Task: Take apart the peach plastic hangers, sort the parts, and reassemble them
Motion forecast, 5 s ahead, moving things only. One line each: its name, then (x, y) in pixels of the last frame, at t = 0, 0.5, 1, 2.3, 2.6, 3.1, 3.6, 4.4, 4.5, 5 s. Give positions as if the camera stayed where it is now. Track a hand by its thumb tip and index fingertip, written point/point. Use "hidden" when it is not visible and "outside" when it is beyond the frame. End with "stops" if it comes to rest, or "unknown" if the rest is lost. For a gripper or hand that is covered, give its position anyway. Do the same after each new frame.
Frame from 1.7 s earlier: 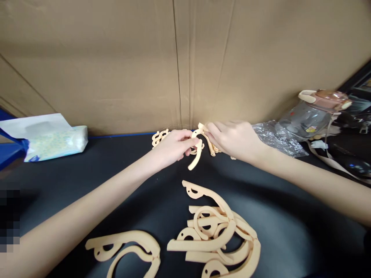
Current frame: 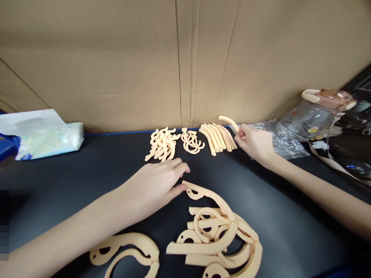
peach plastic hanger arm: (231, 124) (228, 134) (227, 135) hidden hidden hidden hidden hidden hidden hidden
peach folding hanger: (131, 253) (137, 249) (150, 250) (241, 160) (251, 163) (262, 139) (193, 122) (177, 154) (177, 155) (174, 160)
peach notched hanger end piece: hidden hidden hidden (199, 151) (186, 146) (151, 141) hidden hidden hidden hidden
left hand: (186, 183)/(185, 178) (115, 250)/(144, 219) (139, 215)/(143, 221) (202, 122)/(205, 137) (193, 130)/(192, 140) (160, 132)/(154, 133) (185, 118)/(181, 128) (200, 146)/(194, 152) (199, 149)/(195, 153) (205, 149)/(192, 159)
right hand: (241, 135)/(242, 138) (233, 137)/(236, 142) (230, 138)/(229, 140) (210, 125)/(209, 129) (207, 119)/(209, 122) (245, 78)/(241, 84) (210, 125)/(212, 123) (198, 139)/(197, 141) (199, 143)/(197, 146) (221, 114)/(218, 121)

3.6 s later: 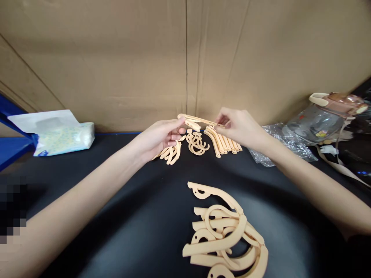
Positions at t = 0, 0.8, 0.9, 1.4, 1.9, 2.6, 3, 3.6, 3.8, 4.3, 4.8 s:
peach folding hanger: (200, 124) (184, 154) (184, 155) (182, 160) (178, 162) (193, 143) (206, 117) (243, 146) (249, 142) (210, 127) (205, 105)
peach plastic hanger arm: hidden hidden hidden (229, 118) (235, 133) hidden hidden hidden hidden hidden hidden
peach plastic hanger hook: hidden hidden hidden hidden hidden hidden (186, 128) (201, 147) (200, 137) (201, 144) (199, 143)
left hand: (192, 120)/(188, 130) (206, 147)/(200, 153) (205, 150)/(201, 154) (212, 150)/(198, 160) (195, 142)/(184, 143) (197, 124)/(199, 138) (194, 118)/(195, 123) (202, 133)/(202, 147) (203, 131)/(204, 138) (201, 133)/(195, 136) (194, 118)/(197, 125)
right hand: (216, 127)/(218, 125) (204, 141)/(203, 142) (205, 145)/(203, 148) (226, 116)/(223, 123) (230, 126)/(230, 131) (209, 124)/(210, 136) (211, 115)/(212, 124) (222, 118)/(216, 121) (230, 103)/(225, 112) (234, 103)/(235, 103) (222, 113)/(225, 112)

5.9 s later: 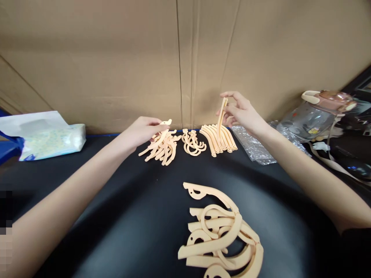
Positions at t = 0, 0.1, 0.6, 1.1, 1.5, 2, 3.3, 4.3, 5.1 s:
peach folding hanger: (222, 115) (215, 118) (206, 138) (206, 136) (207, 138) (207, 138) (207, 138) (207, 138) hidden
peach folding hanger: (216, 222) (216, 222) (216, 222) (216, 222) (216, 222) (216, 222) (242, 147) (189, 122) (189, 145)
peach notched hanger end piece: (161, 128) (158, 137) (159, 141) (160, 142) (161, 142) (163, 142) hidden hidden hidden
left hand: (171, 128)/(171, 132) (166, 129)/(165, 131) (163, 134)/(162, 136) (166, 133)/(163, 135) (167, 131)/(164, 135) (172, 131)/(169, 135) (203, 121)/(203, 130) (174, 106)/(182, 129) (202, 137)/(193, 142)
right hand: (222, 110)/(222, 100) (219, 110)/(223, 102) (210, 143)/(210, 149) (211, 145)/(211, 152) (208, 154)/(209, 150) (211, 155)/(211, 150) (217, 119)/(209, 118) (224, 108)/(226, 107) (206, 133)/(197, 128)

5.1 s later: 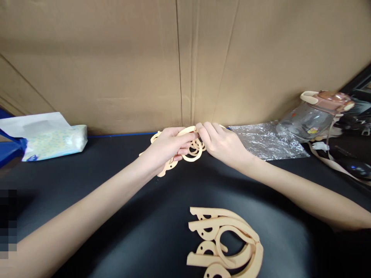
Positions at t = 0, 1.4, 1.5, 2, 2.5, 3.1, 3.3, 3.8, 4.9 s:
peach folding hanger: (188, 145) (185, 128) (193, 121) (202, 123) (223, 145) (222, 128) (218, 116) (204, 106) (201, 131)
peach notched hanger end piece: hidden hidden hidden hidden hidden hidden hidden (189, 118) (195, 144)
left hand: (201, 138)/(192, 142) (183, 119)/(187, 127) (184, 118)/(184, 127) (188, 119)/(187, 136) (196, 126)/(193, 139) (195, 129)/(191, 129) (190, 117)/(190, 125) (193, 127)/(195, 134) (191, 127)/(192, 138)
right hand: (206, 134)/(196, 129) (188, 127)/(192, 135) (195, 120)/(199, 126) (199, 128)/(200, 119) (205, 125)/(196, 120) (229, 94)/(224, 95) (238, 90)/(234, 88) (211, 112)/(210, 110) (204, 122)/(202, 130)

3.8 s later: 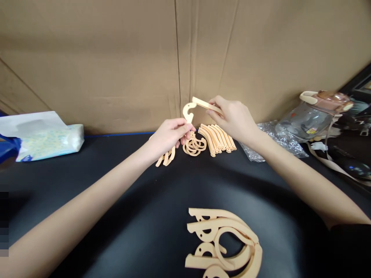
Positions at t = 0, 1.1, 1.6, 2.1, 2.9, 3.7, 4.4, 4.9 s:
peach folding hanger: (203, 106) (200, 131) (218, 129) (219, 130) (221, 131) (216, 122) (217, 127) (222, 138)
peach plastic hanger hook: (194, 144) (194, 144) (194, 144) (194, 142) (192, 142) (189, 128) (189, 140) (196, 141)
peach notched hanger end piece: (188, 117) (194, 144) (154, 140) hidden hidden hidden hidden hidden
left hand: (192, 127)/(193, 134) (190, 127)/(191, 138) (165, 130)/(161, 132) (191, 140)/(188, 141) (182, 139)/(179, 144) (181, 128)/(183, 137) (184, 138)/(184, 129) (204, 153)/(202, 138)
right hand: (210, 112)/(209, 110) (203, 122)/(201, 130) (211, 121)/(215, 127) (210, 121)/(214, 125) (220, 128)/(222, 132) (218, 124)/(220, 128) (223, 131)/(220, 133) (224, 136)/(215, 137)

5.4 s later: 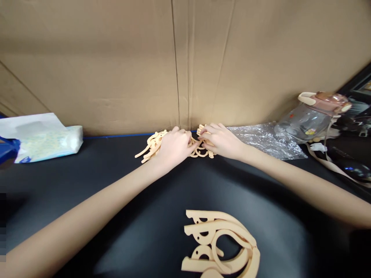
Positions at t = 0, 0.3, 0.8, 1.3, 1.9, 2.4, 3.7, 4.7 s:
peach folding hanger: (224, 239) (224, 239) (224, 239) (224, 239) (224, 237) (220, 218) (267, 136) (180, 149)
peach plastic hanger hook: (194, 144) (196, 145) (178, 130) (187, 142) (189, 143) (189, 143) (189, 143) hidden
peach notched hanger end piece: hidden hidden hidden hidden hidden hidden (147, 140) (138, 142)
left hand: (196, 142)/(187, 145) (193, 146)/(190, 151) (176, 132)/(175, 142) (187, 139)/(179, 147) (188, 175)/(184, 186) (203, 192)/(194, 192) (158, 123)/(156, 131) (191, 138)/(188, 148)
right hand: (205, 142)/(201, 141) (204, 138)/(198, 137) (199, 146)/(194, 137) (198, 141)/(193, 139) (206, 226)/(211, 209) (204, 205)/(209, 207) (224, 95)/(214, 99) (204, 135)/(195, 134)

